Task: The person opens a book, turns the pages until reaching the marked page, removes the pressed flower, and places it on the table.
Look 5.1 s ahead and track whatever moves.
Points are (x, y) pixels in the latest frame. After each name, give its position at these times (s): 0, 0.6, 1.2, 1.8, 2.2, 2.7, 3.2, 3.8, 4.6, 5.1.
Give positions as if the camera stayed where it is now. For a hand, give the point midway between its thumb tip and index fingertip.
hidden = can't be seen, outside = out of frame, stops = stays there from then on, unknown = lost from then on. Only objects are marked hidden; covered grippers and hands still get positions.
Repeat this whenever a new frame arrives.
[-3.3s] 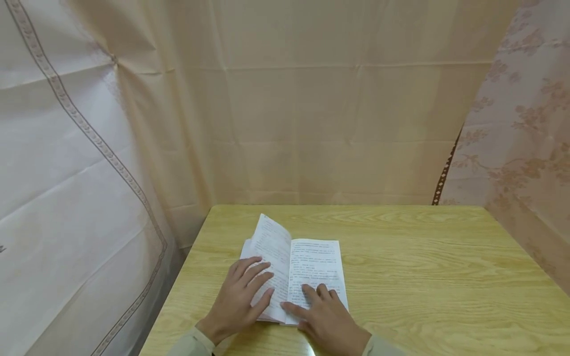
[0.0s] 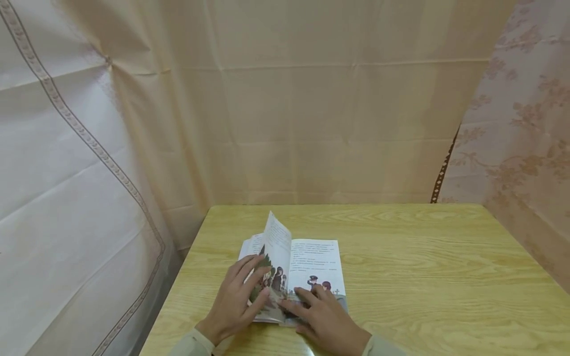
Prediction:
left hand: (270, 278) (274, 291) (275, 294) (275, 295) (273, 288) (264, 274) (264, 281) (264, 288) (270, 289) (269, 290)
right hand: (287, 313) (291, 317) (313, 311) (334, 279) (309, 297) (289, 317) (289, 321) (301, 319) (312, 324) (318, 297)

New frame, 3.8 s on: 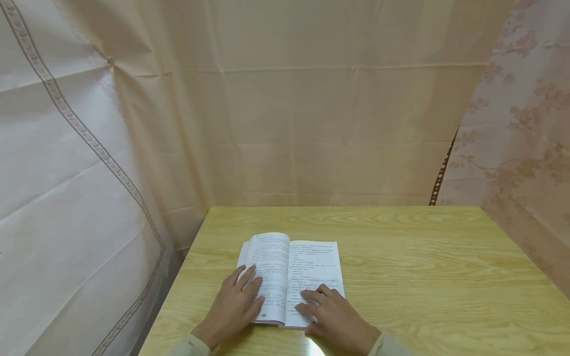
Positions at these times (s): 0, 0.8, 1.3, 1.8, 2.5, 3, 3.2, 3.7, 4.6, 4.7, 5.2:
left hand: (263, 288) (269, 290) (268, 290) (269, 290) (256, 269) (264, 285) (265, 287) (265, 288) (260, 276) (258, 272) (260, 281)
right hand: (300, 320) (311, 324) (317, 298) (326, 283) (287, 316) (296, 317) (303, 313) (326, 292) (291, 307) (288, 313) (289, 318)

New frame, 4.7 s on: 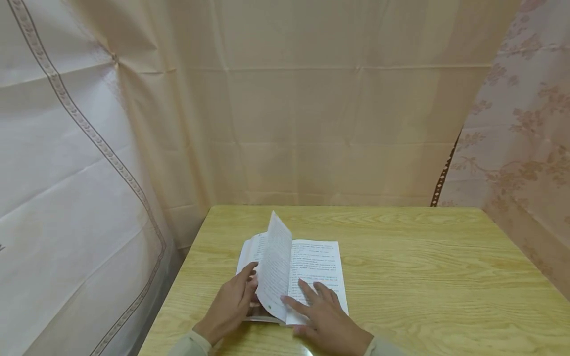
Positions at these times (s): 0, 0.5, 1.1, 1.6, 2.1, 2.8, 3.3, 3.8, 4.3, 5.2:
left hand: (259, 271) (262, 279) (265, 288) (265, 288) (262, 270) (267, 286) (270, 289) (270, 289) (270, 289) (267, 281)
right hand: (289, 312) (290, 316) (314, 311) (327, 275) (289, 306) (293, 314) (303, 320) (314, 321) (329, 276) (290, 314)

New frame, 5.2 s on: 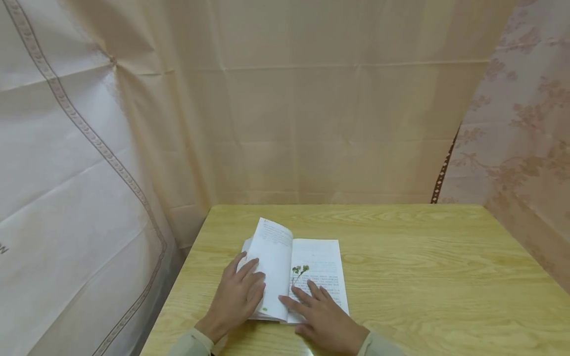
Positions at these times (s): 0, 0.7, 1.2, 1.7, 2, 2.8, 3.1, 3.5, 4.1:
pressed flower sprig: (299, 272) (299, 272) (299, 272) (304, 267) (300, 267) (295, 269) (296, 268) (304, 265) (317, 262)
right hand: (289, 312) (304, 295) (299, 287) (306, 284) (304, 281) (309, 282) (311, 281) (319, 277) (333, 274)

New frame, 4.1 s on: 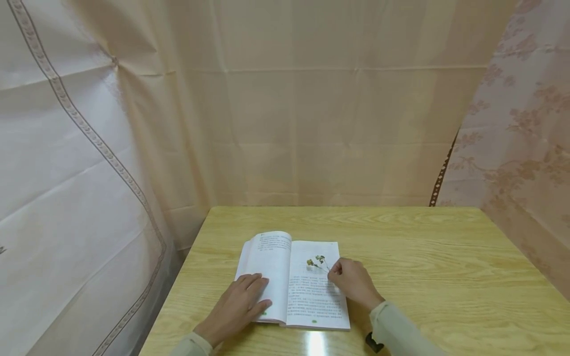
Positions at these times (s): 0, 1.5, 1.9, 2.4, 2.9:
pressed flower sprig: (318, 264) (365, 268) (369, 271) (369, 272) hidden
left hand: (270, 290) (272, 303) stops
right hand: (333, 276) (383, 285) (389, 289) (386, 283) unknown

